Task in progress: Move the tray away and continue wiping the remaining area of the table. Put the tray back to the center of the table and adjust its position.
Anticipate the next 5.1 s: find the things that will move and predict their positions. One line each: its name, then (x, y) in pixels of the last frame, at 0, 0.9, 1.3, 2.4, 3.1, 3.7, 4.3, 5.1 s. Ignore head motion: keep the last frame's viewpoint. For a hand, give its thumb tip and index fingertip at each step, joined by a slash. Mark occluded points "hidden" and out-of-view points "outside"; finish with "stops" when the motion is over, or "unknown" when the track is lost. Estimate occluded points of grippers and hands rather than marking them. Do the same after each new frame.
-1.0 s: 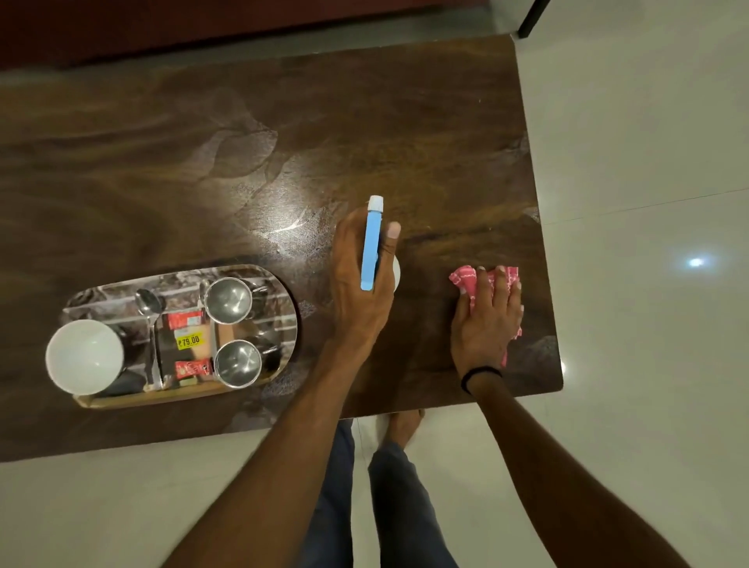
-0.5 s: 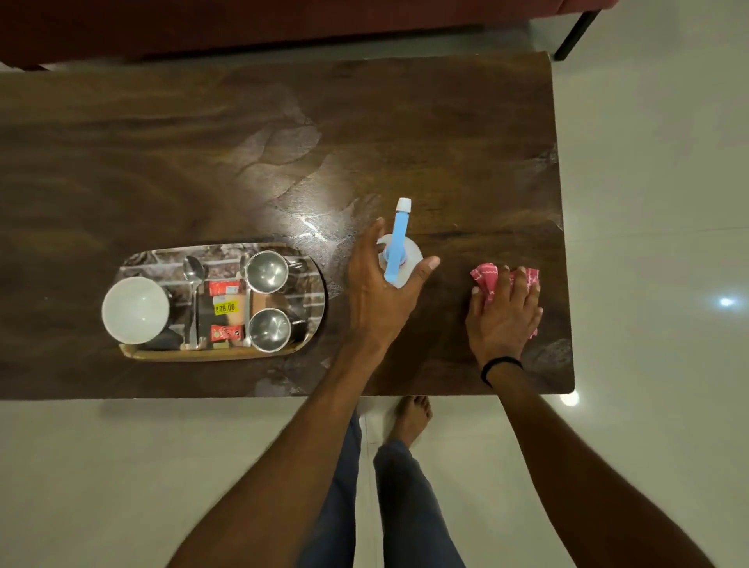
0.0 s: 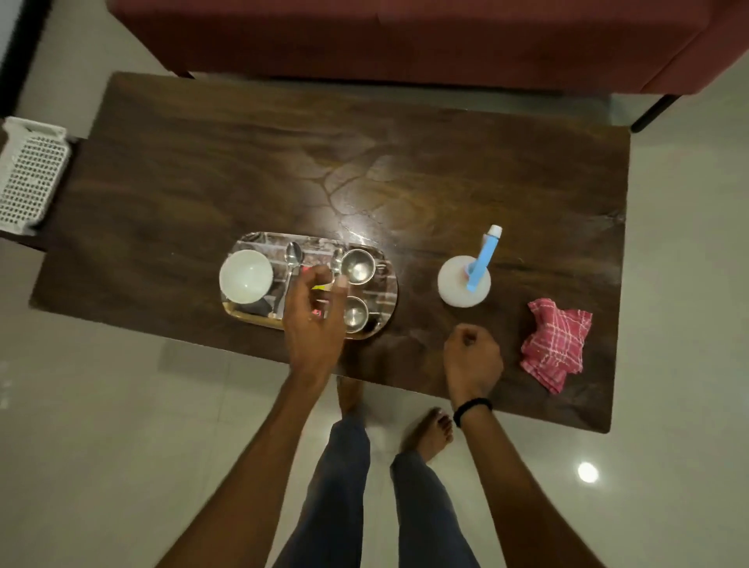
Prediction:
oval serving tray with bowl, cups and spoons: (309, 285) (311, 286) (309, 239) (322, 220) (321, 218) (314, 212) (307, 203) (307, 203)
red checked cloth: (556, 343) (556, 343) (556, 343) (556, 343) (556, 343) (556, 343) (556, 343) (554, 320)
left hand: (342, 278)/(332, 270) (223, 272)/(228, 265) (214, 228)/(221, 215) (232, 209)/(236, 191) (229, 215)/(232, 194) (212, 209)/(205, 187) (448, 294)/(425, 239) (496, 273)/(481, 238)
right hand: (460, 331)/(455, 328) (383, 294)/(388, 287) (377, 242)/(381, 237) (380, 218)/(393, 211) (326, 246)/(357, 214) (334, 235)/(362, 217) (517, 337)/(529, 335) (542, 340)/(561, 311)

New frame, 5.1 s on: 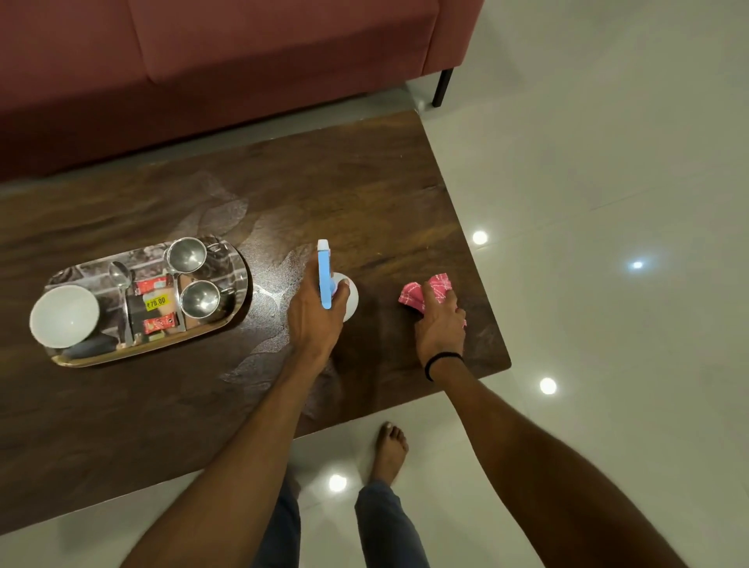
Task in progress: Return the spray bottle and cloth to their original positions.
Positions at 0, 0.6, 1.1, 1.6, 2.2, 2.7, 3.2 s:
white spray bottle with blue trigger head: (335, 289) (135, 287) outside outside outside outside outside
red checked cloth: (426, 295) (297, 226) outside outside outside outside outside
left hand: (346, 283)/(321, 256) (125, 272)/(78, 228) unknown
right hand: (424, 317)/(427, 285) (318, 271)/(301, 204) outside outside outside outside outside

